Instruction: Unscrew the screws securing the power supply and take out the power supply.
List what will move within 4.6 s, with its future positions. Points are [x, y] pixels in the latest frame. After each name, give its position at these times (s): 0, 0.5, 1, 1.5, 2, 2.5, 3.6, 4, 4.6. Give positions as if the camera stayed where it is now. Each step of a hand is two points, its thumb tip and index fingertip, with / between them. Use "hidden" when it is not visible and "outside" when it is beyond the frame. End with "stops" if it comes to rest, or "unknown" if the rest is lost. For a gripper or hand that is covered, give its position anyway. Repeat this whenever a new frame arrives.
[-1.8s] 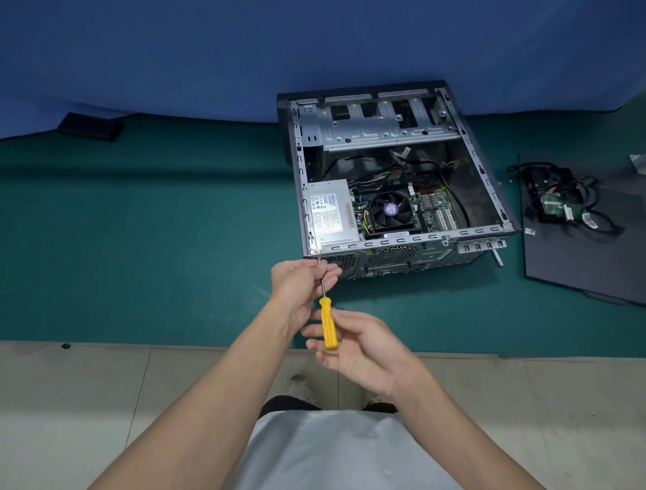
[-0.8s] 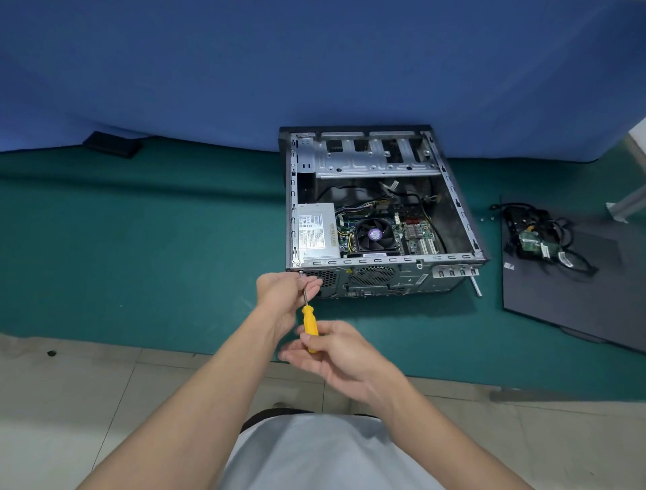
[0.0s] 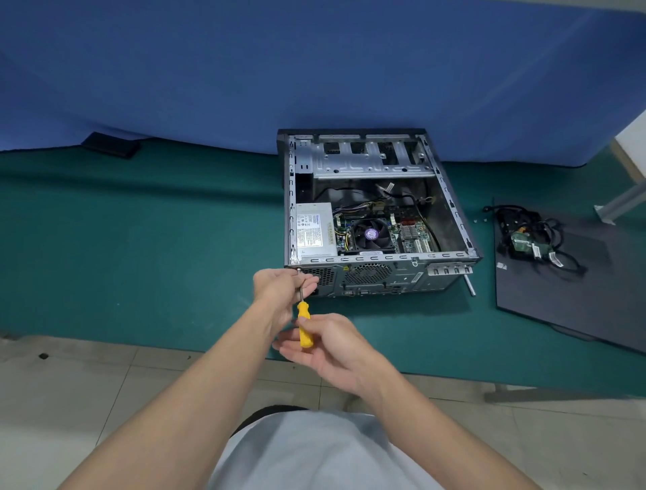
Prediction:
yellow-handled screwdriver: [304, 313] [311, 314] [306, 316] [314, 312] [318, 314] [324, 317] [509, 225] [470, 220] [486, 216]
small silver screw: [299, 271] [301, 270] [300, 270] [300, 271] [308, 275] [316, 278] hidden hidden [470, 217]
left hand: [300, 283]/[300, 274] [299, 274]/[302, 275] [299, 277]/[303, 276] [303, 272]/[303, 275] [303, 274]/[307, 277] [306, 268]/[313, 276] [406, 230]/[392, 243] [395, 233]/[384, 240] [399, 234]/[395, 231]
right hand: [292, 322]/[285, 326] [309, 312]/[299, 318] [302, 314]/[295, 319] [308, 312]/[311, 314] [311, 318]/[307, 324] [317, 322]/[312, 325] [494, 225]/[496, 235] [463, 223]/[465, 226] [476, 215]/[481, 218]

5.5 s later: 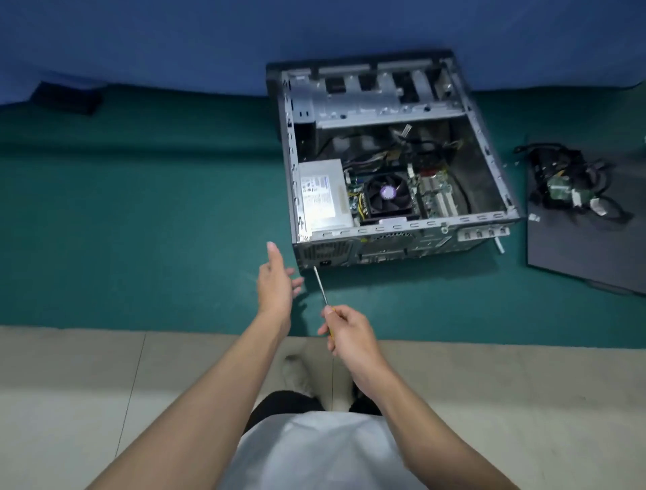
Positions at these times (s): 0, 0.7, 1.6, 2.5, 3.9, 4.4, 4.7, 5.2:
yellow-handled screwdriver: [328, 308] [312, 308] stops
left hand: [270, 246]/[287, 263] [308, 276]/[314, 270] [312, 272]/[312, 271] [311, 276]/[314, 272] [305, 280]/[311, 274] [311, 281]/[314, 270] stops
right hand: [325, 308]/[319, 321] [315, 306]/[304, 315] [309, 309]/[304, 324] [301, 326]/[311, 319] [305, 332]/[310, 321] [307, 325]/[311, 317] [307, 331]/[312, 321] [308, 328]/[315, 315]

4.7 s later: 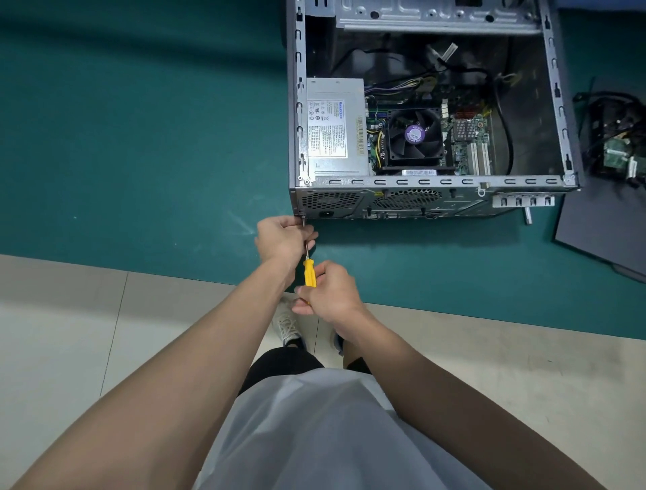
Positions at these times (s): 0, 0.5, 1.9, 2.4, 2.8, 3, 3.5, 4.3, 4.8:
yellow-handled screwdriver: [309, 267] [308, 268] [495, 236] outside [577, 121] [555, 112] [575, 135] [547, 211] hidden
small silver screw: [304, 217] [303, 219] [439, 215] [595, 178] [566, 154] [556, 145] [535, 128] [535, 128] hidden
left hand: [307, 231]/[308, 225] [305, 230]/[310, 225] [430, 216]/[432, 216] [536, 141]/[533, 137] [447, 123]/[430, 134] [437, 136]/[432, 143] [442, 126]/[431, 140] [378, 93]/[362, 55] [381, 52]/[359, 9]
right hand: [297, 290]/[303, 280] [298, 287]/[308, 274] [437, 218]/[435, 221] [595, 177]/[587, 193] [545, 135]/[545, 147] [531, 131]/[539, 137] [545, 150]/[545, 161] [612, 117]/[601, 117] [426, 84]/[421, 83]

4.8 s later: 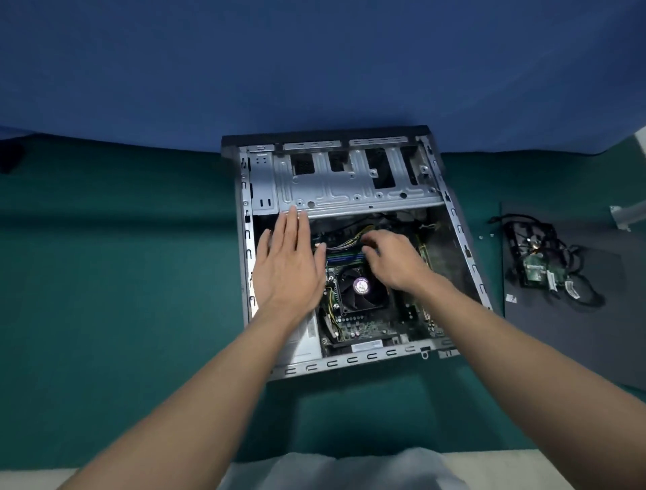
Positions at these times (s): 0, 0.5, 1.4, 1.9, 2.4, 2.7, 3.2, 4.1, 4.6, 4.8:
left hand: [320, 240]/[298, 206] [322, 245]/[298, 208] [322, 247]/[296, 207] [320, 246]/[294, 206] [320, 247]/[295, 208] [320, 247]/[295, 207] [319, 247]/[296, 207] [320, 249]/[296, 208] [313, 253]/[297, 216] [307, 261]/[285, 250]
right hand: [364, 247]/[361, 241] [383, 237]/[369, 232] [377, 230]/[363, 221] [375, 232]/[364, 219] [377, 233]/[368, 223] [378, 230]/[368, 223] [375, 232]/[365, 224] [390, 245]/[381, 236] [353, 308]/[332, 306] [347, 319]/[337, 320]

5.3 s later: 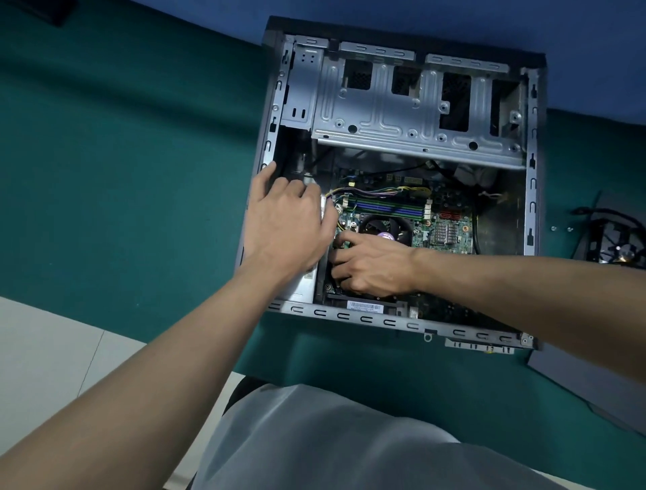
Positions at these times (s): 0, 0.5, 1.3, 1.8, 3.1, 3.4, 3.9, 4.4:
left hand: [325, 194]/[302, 206] [325, 194]/[302, 207] [326, 194]/[302, 205] [325, 194]/[303, 205] [324, 197]/[306, 212] [326, 200]/[307, 208] [327, 251]/[308, 196] [273, 313]/[279, 249]
right hand: [352, 276]/[367, 277] [357, 284]/[375, 285] [349, 281]/[367, 284] [345, 273]/[364, 280] [398, 189]/[371, 171] [417, 192]/[399, 179] [384, 227]/[379, 214] [279, 320]/[313, 249]

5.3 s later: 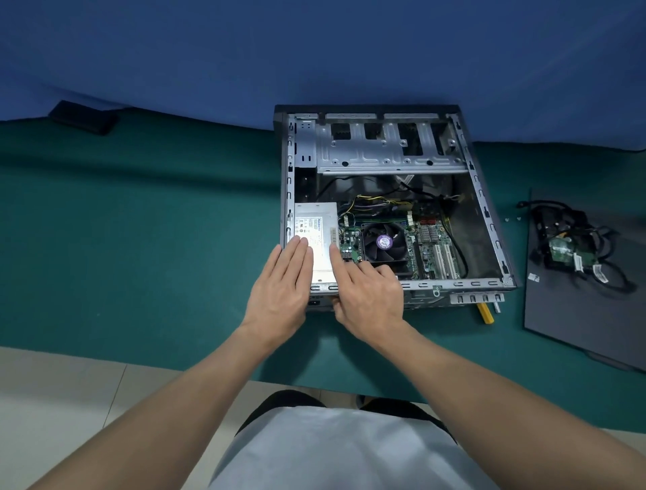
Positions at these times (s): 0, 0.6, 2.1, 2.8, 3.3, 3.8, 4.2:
gray metal power supply: [315, 242] [317, 227] [345, 223] [358, 222] [442, 202] [607, 175] outside
left hand: [285, 291]/[301, 253] [325, 275]/[300, 229] [311, 219]/[274, 232] [305, 219]/[275, 223] [344, 144]/[353, 150] [539, 89]/[568, 139] outside
right hand: [339, 306]/[342, 246] [337, 250]/[343, 203] [333, 265]/[315, 189] [355, 196]/[407, 179] [504, 175]/[472, 188] outside/[636, 163] outside

